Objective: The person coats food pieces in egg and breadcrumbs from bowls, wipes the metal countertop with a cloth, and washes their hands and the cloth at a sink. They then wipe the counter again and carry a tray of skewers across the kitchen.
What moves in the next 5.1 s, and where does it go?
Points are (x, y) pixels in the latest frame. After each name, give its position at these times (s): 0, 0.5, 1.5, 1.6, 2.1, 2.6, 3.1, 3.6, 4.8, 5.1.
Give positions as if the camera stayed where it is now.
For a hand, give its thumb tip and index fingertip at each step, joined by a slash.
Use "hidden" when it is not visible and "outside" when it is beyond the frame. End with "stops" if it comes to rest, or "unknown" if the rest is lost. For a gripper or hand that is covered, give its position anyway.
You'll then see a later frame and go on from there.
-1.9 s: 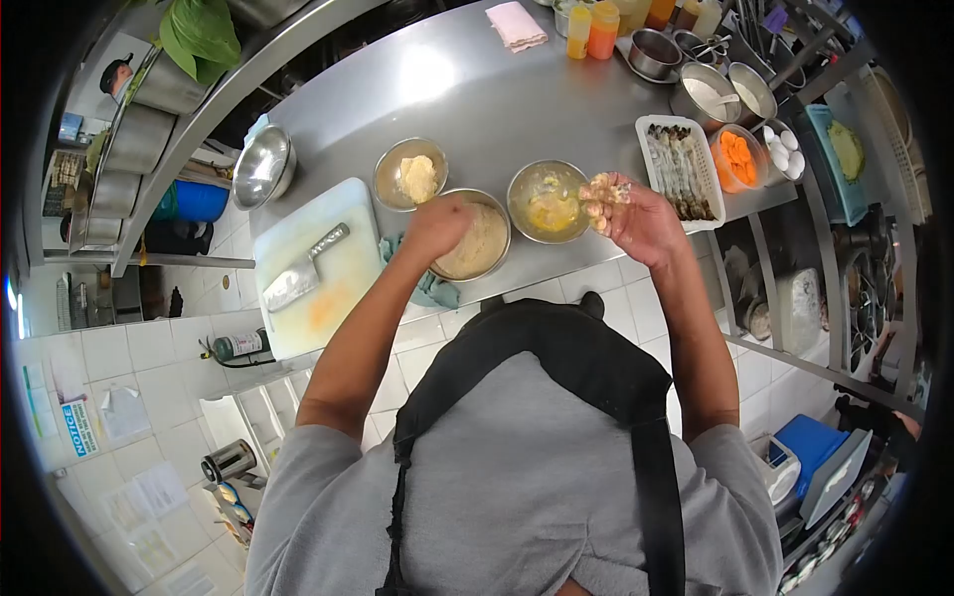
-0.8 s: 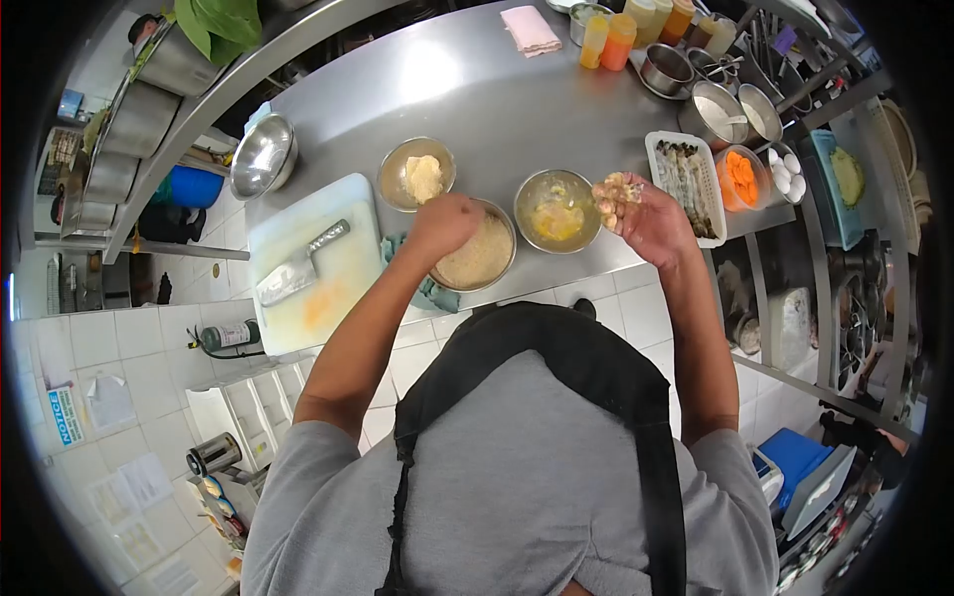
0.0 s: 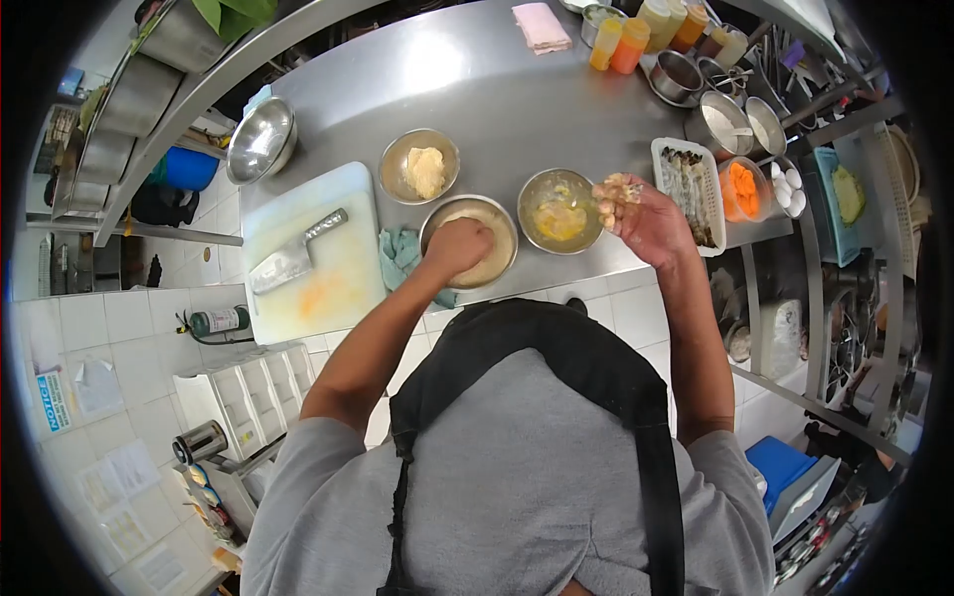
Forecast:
steel bowl of beaten egg: (560, 210) (559, 208) (575, 223) (572, 223) (552, 200) stops
pale food piece: hidden hidden hidden hidden (574, 194) (557, 185) (453, 238) (461, 247) (481, 231) (482, 237)
left hand: (482, 234)/(477, 243) (470, 244)/(463, 229) (425, 178)/(420, 161) (428, 186)/(423, 171) (478, 268)/(473, 266) (472, 249)/(478, 235) (410, 199)/(415, 199) (439, 199)/(445, 204) (478, 239)/(467, 233) (474, 247)/(475, 235)
right hand: (634, 187)/(613, 179) (558, 218)/(558, 194) (568, 192)/(575, 188) (567, 192)/(577, 186) (579, 202)/(586, 187) (571, 186)/(576, 165) (482, 232)/(468, 214) (522, 209)/(510, 192) (595, 242)/(584, 225) (593, 242)/(581, 225)

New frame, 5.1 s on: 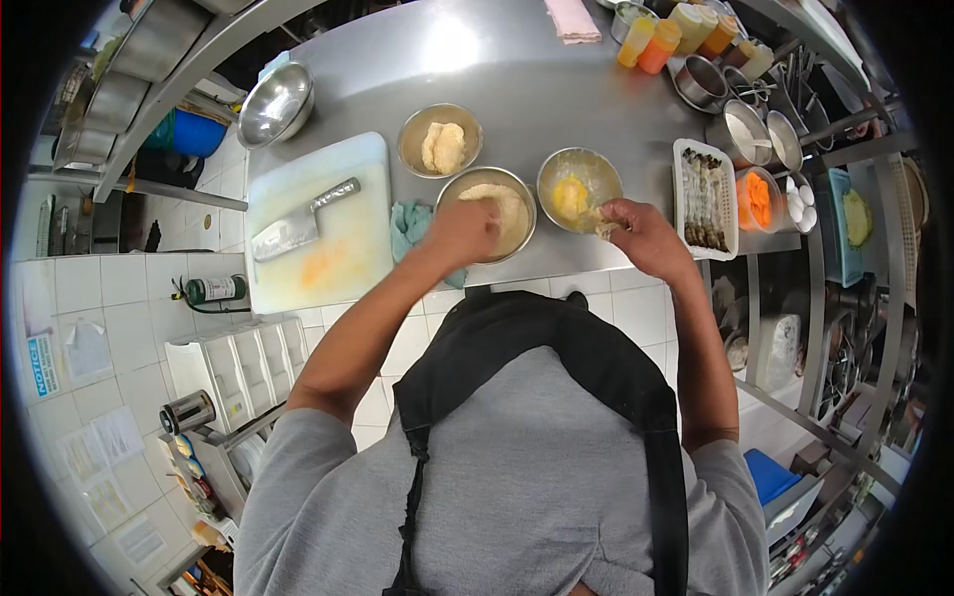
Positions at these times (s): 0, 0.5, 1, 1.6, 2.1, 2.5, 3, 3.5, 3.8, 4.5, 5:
small breadcrumb clump: hidden hidden hidden hidden hidden (485, 239) (272, 253) hidden hidden hidden hidden
left hand: (492, 227)/(494, 216) (469, 241)/(486, 236) (469, 227)/(486, 194) (471, 235)/(473, 226) (473, 243)/(471, 239) (481, 242)/(479, 238) (261, 263)/(273, 250) (178, 275)/(178, 276) (266, 207)/(273, 196) (465, 226)/(467, 206) (493, 205)/(484, 210)
right hand: (615, 232)/(603, 215) (619, 231)/(609, 213) (623, 229)/(609, 212) (624, 231)/(613, 216) (619, 228)/(610, 214) (619, 228)/(611, 213) (620, 209)/(606, 196) (616, 159)/(601, 151) (622, 193)/(605, 174) (648, 225)/(636, 207) (638, 215)/(623, 193)

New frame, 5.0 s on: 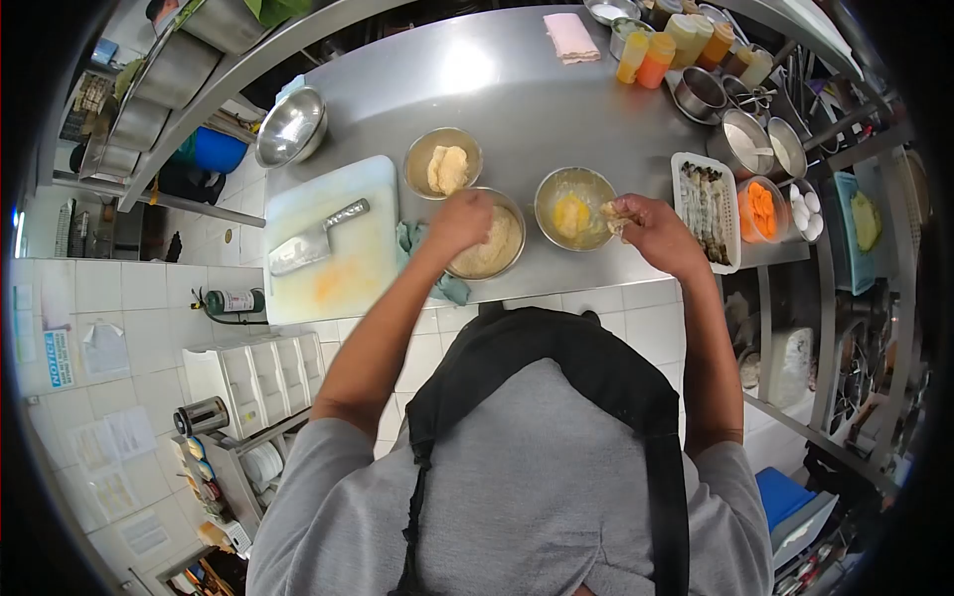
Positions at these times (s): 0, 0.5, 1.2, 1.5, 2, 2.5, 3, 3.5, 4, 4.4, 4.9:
pale food piece: (495, 232) (500, 229) (508, 236) (511, 238) (472, 193) (454, 158) (449, 165) stops
pale food piece: hidden hidden hidden hidden hidden hidden hidden (571, 209) (581, 205) (580, 202) (475, 242)
left hand: (492, 224)/(484, 230) (503, 243)/(486, 231) (505, 226)/(508, 240) (515, 256)/(491, 238) (466, 190)/(464, 193) (452, 171)/(442, 159) (494, 247)/(490, 240) (494, 251)/(490, 245) (489, 257)/(485, 257) (491, 250)/(493, 242) (443, 191)/(447, 188)
right hand: (629, 230)/(614, 209) (620, 222)/(608, 204) (628, 225)/(615, 208) (626, 226)/(612, 206) (630, 223)/(616, 204) (567, 215)/(580, 196) (562, 210)/(570, 193) (575, 223)/(580, 209) (589, 211)/(594, 195) (582, 210)/(583, 184) (496, 230)/(496, 211)

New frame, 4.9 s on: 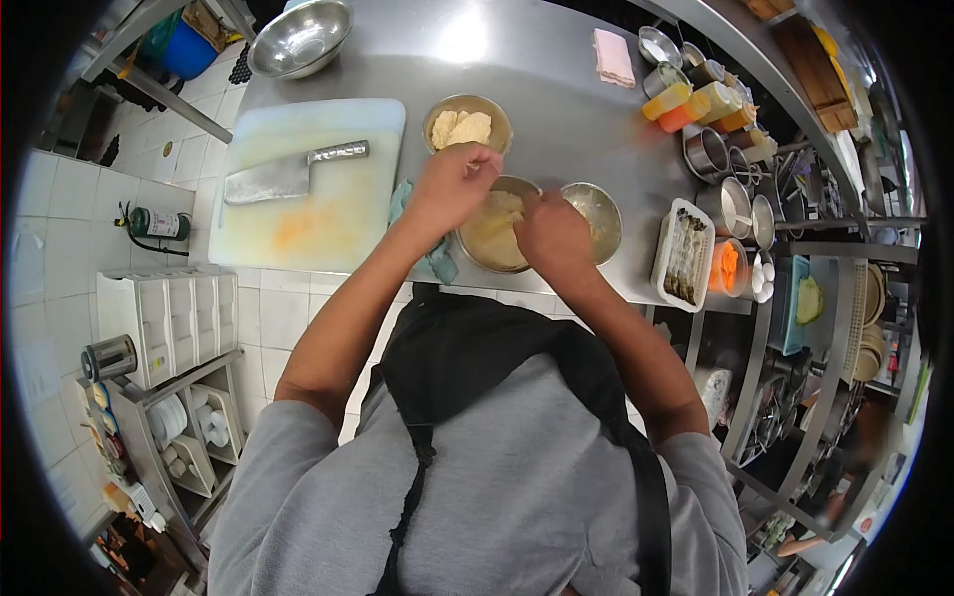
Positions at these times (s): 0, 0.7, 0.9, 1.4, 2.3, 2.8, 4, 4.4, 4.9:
pale food piece: (499, 226) (531, 222) (531, 222) (529, 219) (522, 216) (529, 225) hidden (512, 221) (524, 239)
left hand: (496, 166)/(494, 163) (511, 195)/(495, 182) (518, 210)/(500, 195) (511, 232)/(507, 210) (520, 228)/(506, 211) (535, 174)/(530, 192) (514, 205)/(499, 216) (508, 231)/(496, 208) (543, 201)/(535, 214)
right hand: (528, 222)/(533, 202) (626, 245)/(617, 239) (642, 254)/(633, 251) (632, 255)/(626, 254) (644, 249)/(635, 247) (638, 238)/(629, 231) (627, 228)/(617, 225) (624, 232)/(615, 229) (634, 236)/(624, 227)

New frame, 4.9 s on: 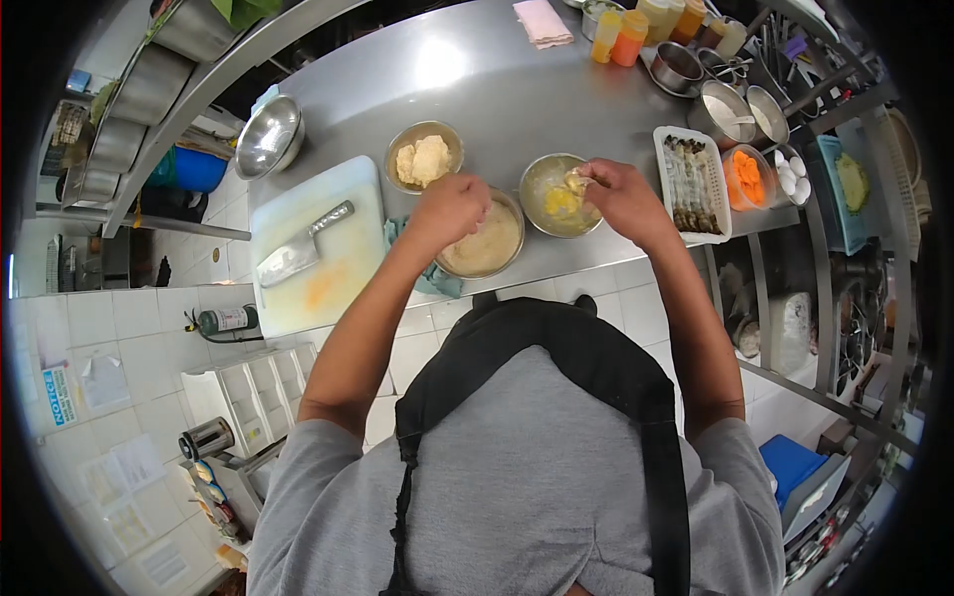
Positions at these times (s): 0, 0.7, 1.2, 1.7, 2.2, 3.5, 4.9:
pale food piece: (481, 235) (488, 227) (488, 228) (487, 229) (410, 151) (372, 114) (372, 114)
left hand: (482, 194)/(485, 208) (482, 239)/(473, 229) (484, 217)/(479, 229) (486, 240)/(472, 225) (420, 150)/(423, 152) (407, 195)/(417, 207) (571, 159)/(559, 168)
right hand: (585, 188)/(578, 183) (578, 189)/(573, 189) (581, 191)/(574, 189) (580, 189)/(574, 188) (584, 182)/(579, 182) (696, 220)/(671, 236) (681, 430)/(665, 437)

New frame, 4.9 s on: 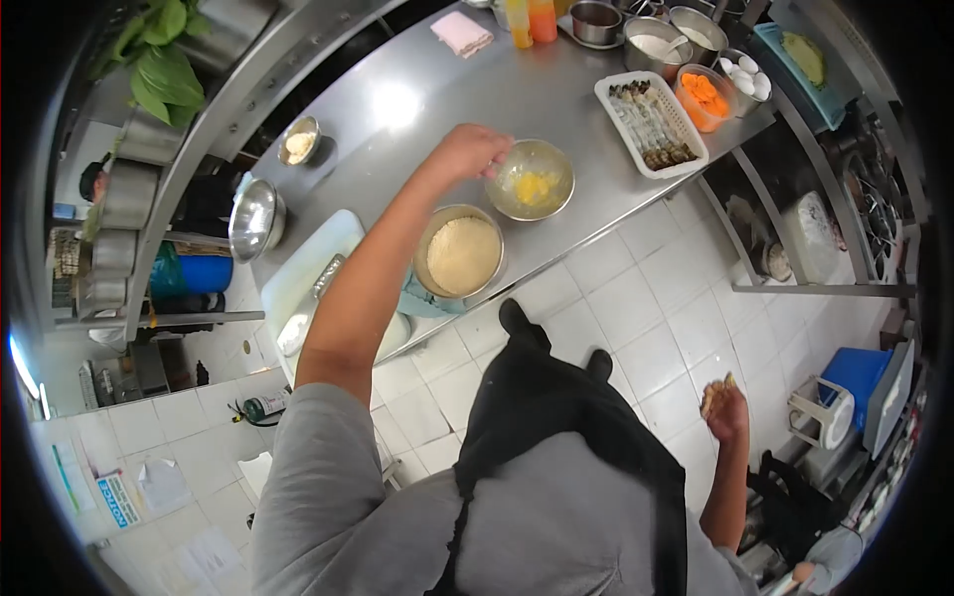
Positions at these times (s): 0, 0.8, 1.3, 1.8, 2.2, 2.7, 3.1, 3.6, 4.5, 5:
steel pot of breadcrumbs: (459, 252) (459, 252) (459, 252) (459, 252) (462, 257) (499, 376) (441, 351) (443, 325) stops
left hand: (513, 140)/(507, 153) (777, 506)/(759, 478) outside/(533, 584) (449, 282)/(468, 316) (451, 280)/(448, 290) (475, 394)/(478, 389) (437, 363)/(441, 363) (432, 310)/(433, 320) (430, 355)/(430, 350) (519, 292)/(506, 271)
right hand: (733, 373)/(718, 386) (694, 459)/(690, 466) (613, 519)/(607, 523) (603, 514)/(597, 518) (620, 532)/(613, 534) (606, 536)/(600, 541) (563, 542)/(558, 546) (557, 541)/(553, 542) (557, 537)/(552, 540) (568, 535)/(560, 540)

